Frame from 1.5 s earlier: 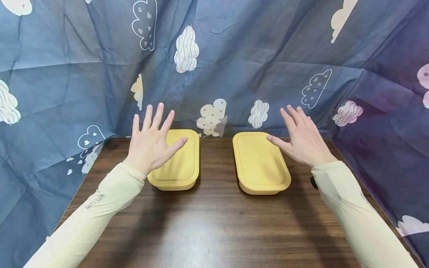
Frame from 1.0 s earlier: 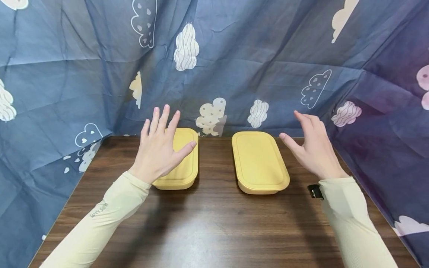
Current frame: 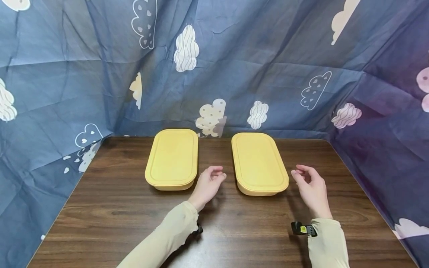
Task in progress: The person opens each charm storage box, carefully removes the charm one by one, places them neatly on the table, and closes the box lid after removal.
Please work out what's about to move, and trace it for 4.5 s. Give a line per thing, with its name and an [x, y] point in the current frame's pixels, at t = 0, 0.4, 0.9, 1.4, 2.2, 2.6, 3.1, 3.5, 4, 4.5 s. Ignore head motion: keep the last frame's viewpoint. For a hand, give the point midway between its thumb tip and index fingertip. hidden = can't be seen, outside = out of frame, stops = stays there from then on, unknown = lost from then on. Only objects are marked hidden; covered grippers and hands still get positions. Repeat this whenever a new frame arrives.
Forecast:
yellow box lid: [259, 162] [259, 162] [259, 162] [258, 162] [258, 161] [259, 161] [261, 158] [261, 156] [264, 154] [266, 153]
left hand: [231, 171] [237, 177] [246, 177] [247, 178] [247, 177] [247, 177] [247, 174] stops
right hand: [302, 169] [299, 175] [293, 178] [292, 178] [292, 177] [292, 176] [294, 174] [294, 172] [295, 172] [297, 172]

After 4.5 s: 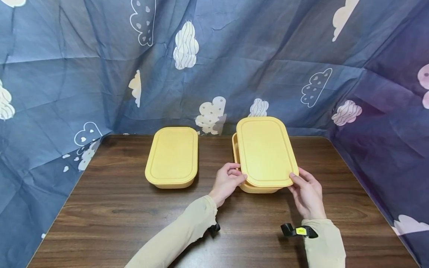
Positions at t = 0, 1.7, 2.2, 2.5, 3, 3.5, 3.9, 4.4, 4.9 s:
yellow box lid: [266, 151] hidden hidden hidden [308, 169] [305, 170] stops

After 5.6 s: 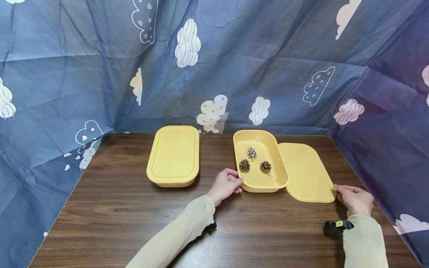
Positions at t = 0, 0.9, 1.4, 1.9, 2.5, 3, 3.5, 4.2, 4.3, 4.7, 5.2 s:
yellow box lid: [174, 153] [174, 153] [174, 153] [174, 153] [174, 153] [174, 153] [174, 152] [173, 149] [172, 149] [173, 145] [172, 141]
left hand: [248, 178] [226, 183] [188, 173] [158, 166] [155, 166] [157, 167] [156, 165] [155, 161] [154, 160] [155, 157] [153, 156]
right hand: [343, 187] [318, 156] [269, 153] [222, 174] [205, 169] [201, 170] [201, 168] [200, 168] [200, 168] [200, 166] [201, 164]

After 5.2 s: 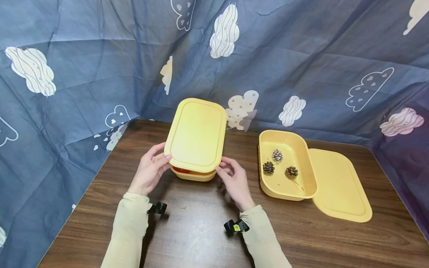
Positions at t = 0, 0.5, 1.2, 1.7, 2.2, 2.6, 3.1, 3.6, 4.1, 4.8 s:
yellow box lid: [196, 135] [195, 133] [183, 129] [159, 130] [145, 136] [145, 145] [149, 149] [150, 150] stops
left hand: [177, 149] [174, 149] [161, 147] [137, 146] [121, 151] [122, 158] [128, 161] [129, 163] [132, 167] [133, 166]
right hand: [225, 163] [224, 163] [222, 167] [222, 170] stops

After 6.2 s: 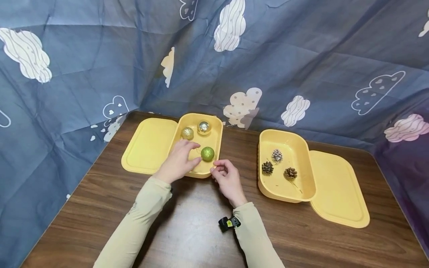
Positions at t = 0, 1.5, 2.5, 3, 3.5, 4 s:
green glitter ball ornament: [208, 153] [209, 154] [205, 144] [200, 145] [197, 149] [194, 159]
left hand: [206, 152] [215, 155] [210, 141] [204, 143] [202, 147] [202, 156]

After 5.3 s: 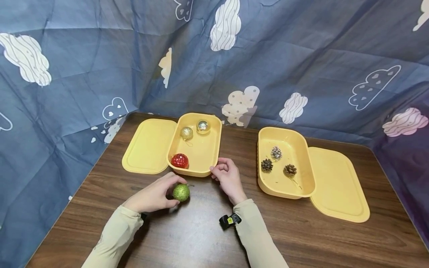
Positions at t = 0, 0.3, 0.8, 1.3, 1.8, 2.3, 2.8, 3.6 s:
left hand: [190, 194] [188, 194] [187, 193] [188, 192] [186, 189] [180, 172] [187, 157] [191, 160]

